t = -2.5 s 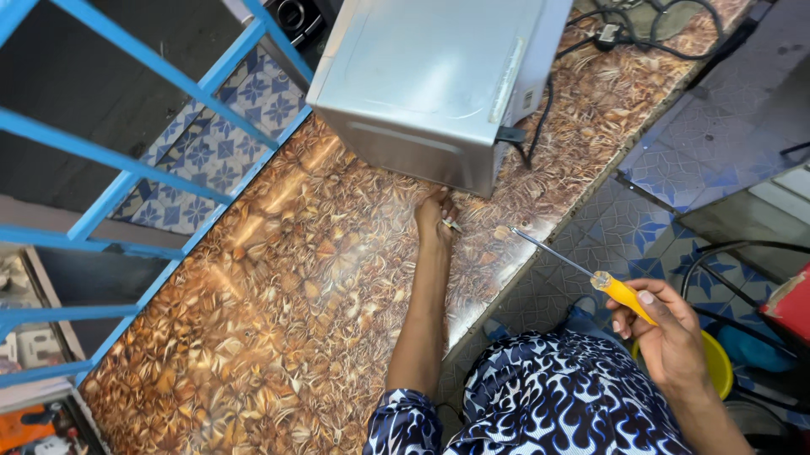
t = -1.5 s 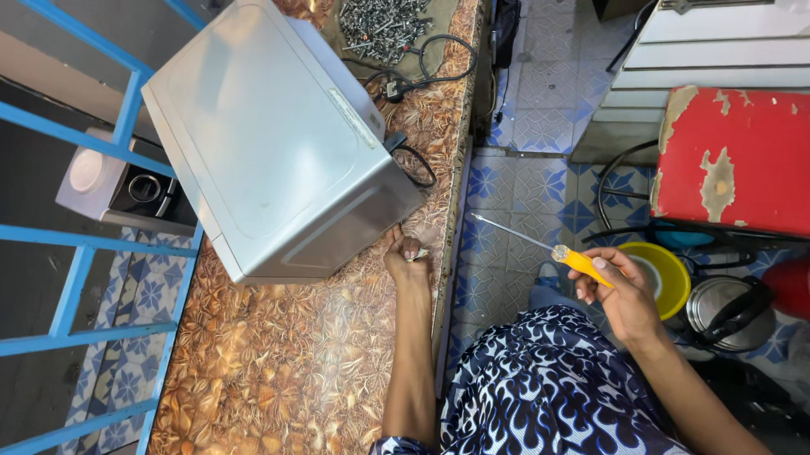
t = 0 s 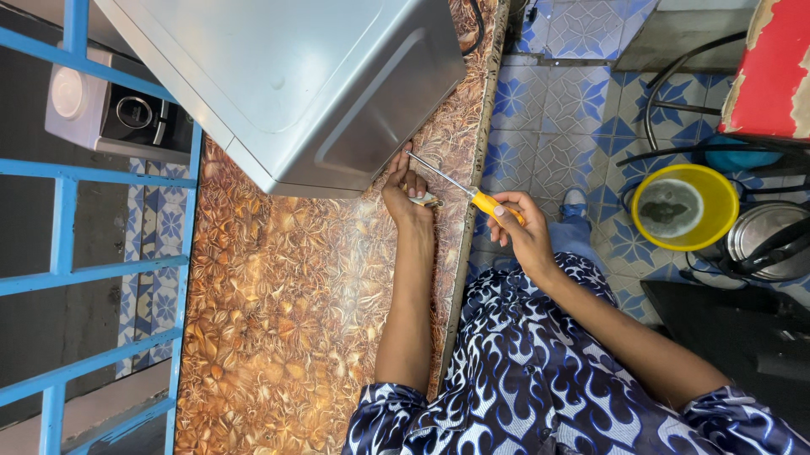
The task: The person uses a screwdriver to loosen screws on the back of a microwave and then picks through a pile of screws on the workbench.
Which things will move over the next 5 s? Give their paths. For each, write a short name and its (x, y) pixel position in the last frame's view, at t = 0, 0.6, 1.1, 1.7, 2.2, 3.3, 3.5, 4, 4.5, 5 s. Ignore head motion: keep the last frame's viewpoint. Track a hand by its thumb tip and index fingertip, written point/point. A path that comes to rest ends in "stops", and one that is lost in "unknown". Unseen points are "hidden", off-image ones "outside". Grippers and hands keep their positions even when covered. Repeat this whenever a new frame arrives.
folded orange-and-white banknote: (427, 200) (425, 202) (428, 201) (427, 207) (437, 214) (445, 205) (440, 203) (442, 202) (446, 197) (448, 198)
left hand: (405, 171)/(404, 148) (406, 172)/(404, 152) (406, 172)/(404, 153) (408, 171)/(402, 154) (428, 164)/(435, 156) (427, 158)/(430, 156) (424, 157)/(427, 152) (421, 156)/(425, 152) stops
right hand: (499, 208)/(495, 199) (497, 202)/(493, 193) (488, 209)/(480, 194) (497, 186)/(489, 197) (490, 195)/(481, 219) (495, 215)/(489, 208) (504, 206)/(484, 216) (498, 208)/(500, 230) (500, 222)/(501, 207) (500, 228)/(500, 210)

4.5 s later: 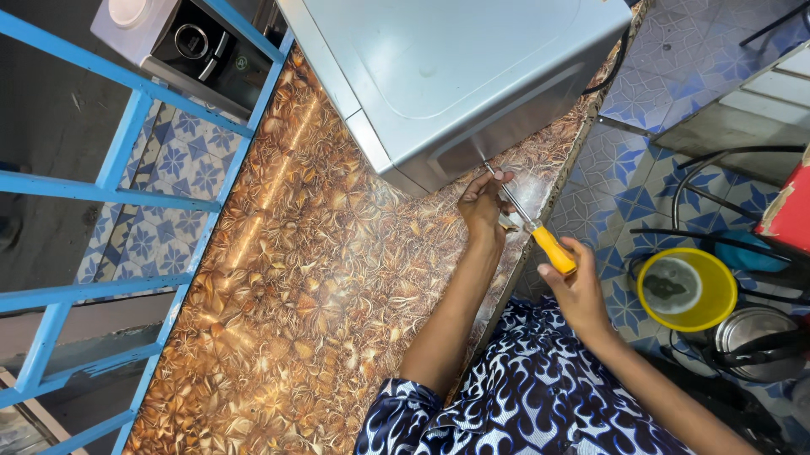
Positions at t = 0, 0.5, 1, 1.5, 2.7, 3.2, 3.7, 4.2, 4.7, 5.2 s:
folded orange-and-white banknote: (508, 222) (508, 223) (507, 220) (507, 220) (505, 220) (506, 221) (500, 224) (497, 226) (493, 224) (491, 222)
left hand: (498, 176)/(496, 173) (497, 175)/(494, 172) (495, 175)/(490, 171) (495, 175)/(489, 171) (495, 174)/(487, 171) (494, 175)/(488, 172) (490, 179)/(485, 171) (489, 185)/(485, 172) stops
right hand: (557, 262)/(557, 247) (554, 268)/(556, 250) (566, 257)/(552, 255) (568, 251)/(539, 261) (546, 260)/(568, 239) (547, 262)/(565, 243) (542, 257)/(564, 238) (531, 242)/(546, 231) (526, 242)/(538, 226) (530, 238)/(533, 227)

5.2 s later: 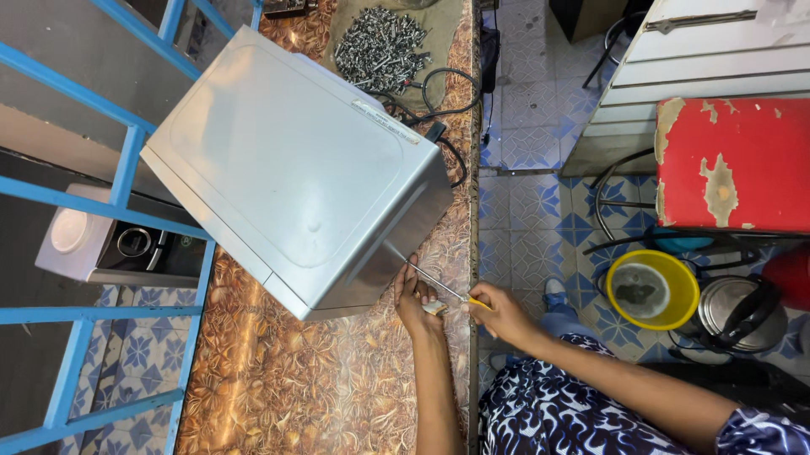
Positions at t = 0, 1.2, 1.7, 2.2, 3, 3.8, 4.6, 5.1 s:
yellow-handled screwdriver: (463, 298) (563, 256) (605, 111) (525, 92) outside outside outside outside
folded orange-and-white banknote: (433, 306) (446, 325) hidden hidden hidden hidden (454, 29) (459, 22)
left hand: (415, 278)/(410, 266) (418, 277)/(420, 271) (674, 146)/(666, 150) (551, 16)/(543, 4) (399, 32)/(397, 26) (400, 28)/(397, 23) (406, 40)/(405, 33) (412, 31)/(413, 28)
right hand: (467, 309)/(466, 297) (569, 249)/(563, 267) (607, 117)/(605, 130) (526, 91)/(521, 108) outside/(467, 4) outside outside outside

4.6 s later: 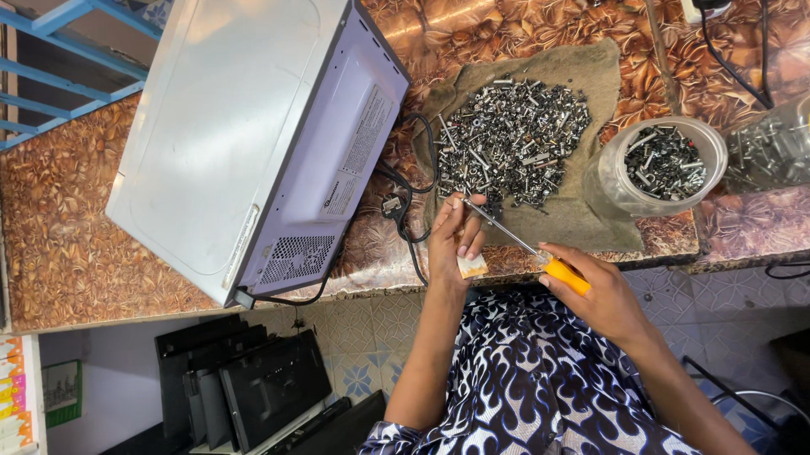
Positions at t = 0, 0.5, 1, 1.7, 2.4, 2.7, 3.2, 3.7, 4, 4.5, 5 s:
yellow-handled screwdriver: (542, 258) (545, 259) (535, 259) (511, 265) (377, 329) (372, 341) (366, 370) (339, 361) (320, 349) (311, 345) (326, 337)
folded orange-and-white banknote: (472, 265) (471, 275) (467, 276) (433, 298) (321, 365) (303, 379) (295, 396) (288, 390) (289, 377) (287, 371) (285, 371)
small silver screw: (461, 198) (458, 211) (445, 219) (408, 242) (218, 320) (199, 334) (198, 353) (164, 347) (148, 336) (140, 332) (158, 321)
left hand: (457, 203)/(463, 199) (458, 211)/(462, 213) (446, 215)/(451, 217) (414, 238)/(417, 236) (286, 304)/(298, 284) (287, 314)/(300, 297) (294, 331)/(309, 321) (279, 321)/(295, 308) (274, 310)/(290, 295) stops
right hand: (547, 283)/(542, 249) (554, 287)/(546, 247) (542, 285)/(535, 250) (523, 281)/(521, 261) (401, 357)/(405, 336) (400, 371)/(412, 357) (390, 407)/(410, 398) (365, 394)/(377, 390) (344, 380)/(354, 376) (332, 380)/(345, 373) (349, 368)/(358, 361)

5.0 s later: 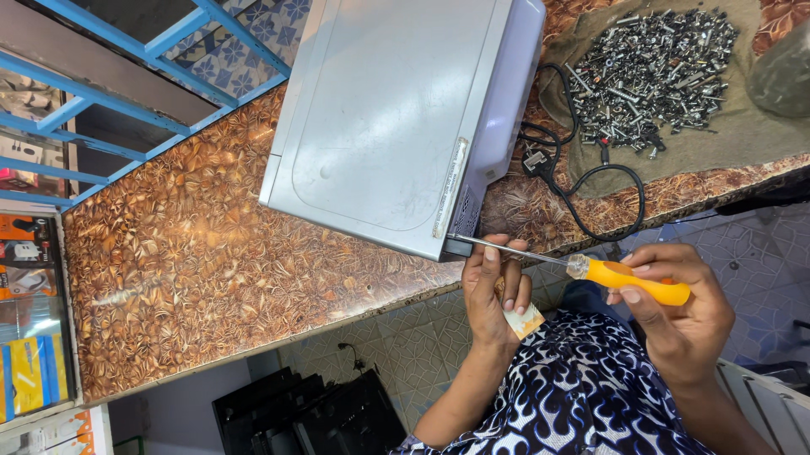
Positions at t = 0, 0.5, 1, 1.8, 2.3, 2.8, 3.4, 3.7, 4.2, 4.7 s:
yellow-handled screwdriver: (577, 265) (577, 269) (570, 273) (564, 282) (565, 279) (563, 272) (566, 269) (562, 269) (559, 265) (561, 280)
folded orange-and-white banknote: (524, 321) (524, 321) (540, 324) (538, 313) (538, 311) (540, 302) (656, 123) outside outside hidden
green banknote: hidden hidden hidden hidden hidden outside outside outside outside (602, 207)
left hand: (491, 250)/(505, 242) (492, 251)/(505, 244) (512, 260)/(526, 251) (507, 247)/(511, 254) (503, 250)/(513, 253) (492, 245)/(519, 261) (484, 243)/(527, 253) (483, 244)/(525, 251) (485, 240)/(523, 249) (486, 256)/(541, 268)
right hand: (626, 289)/(640, 276) (624, 297)/(648, 279) (643, 283)/(606, 265) (615, 329)/(624, 295) (616, 323)/(634, 295) (541, 292)/(538, 314) (647, 147)/(634, 133) (656, 9)/(655, 4) outside (599, 227)/(598, 211)

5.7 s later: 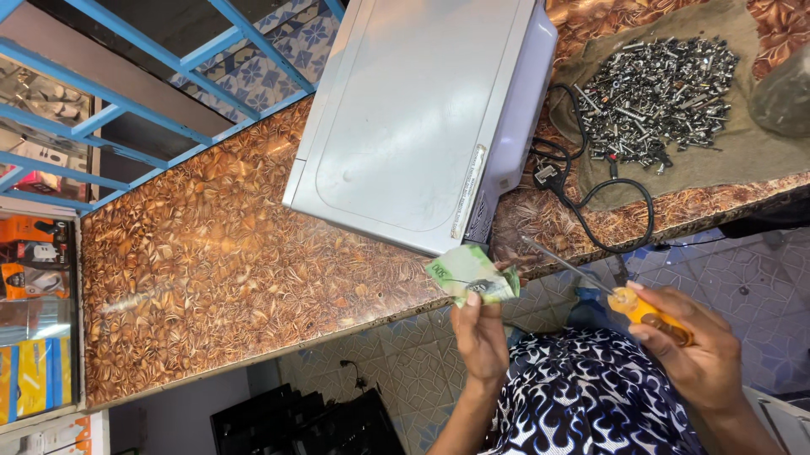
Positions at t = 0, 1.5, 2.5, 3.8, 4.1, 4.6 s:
yellow-handled screwdriver: (619, 298) (578, 280) (586, 267) (623, 261) (603, 261) (577, 267)
green banknote: (472, 274) (525, 283) (564, 296) (529, 300) (531, 303) (520, 304)
small silver screw: hidden (466, 239) (475, 233) (490, 235) (483, 235) (463, 238)
left hand: (478, 299)/(480, 272) (534, 255)/(551, 267) (512, 251)/(522, 261) (468, 241)/(485, 231) (479, 248)/(490, 233) (488, 255)/(494, 242)
right hand: (642, 336)/(641, 297) (621, 275)/(583, 277) (651, 304)/(649, 261) (654, 299)/(667, 246) (678, 283)/(637, 261) (641, 304)/(668, 255)

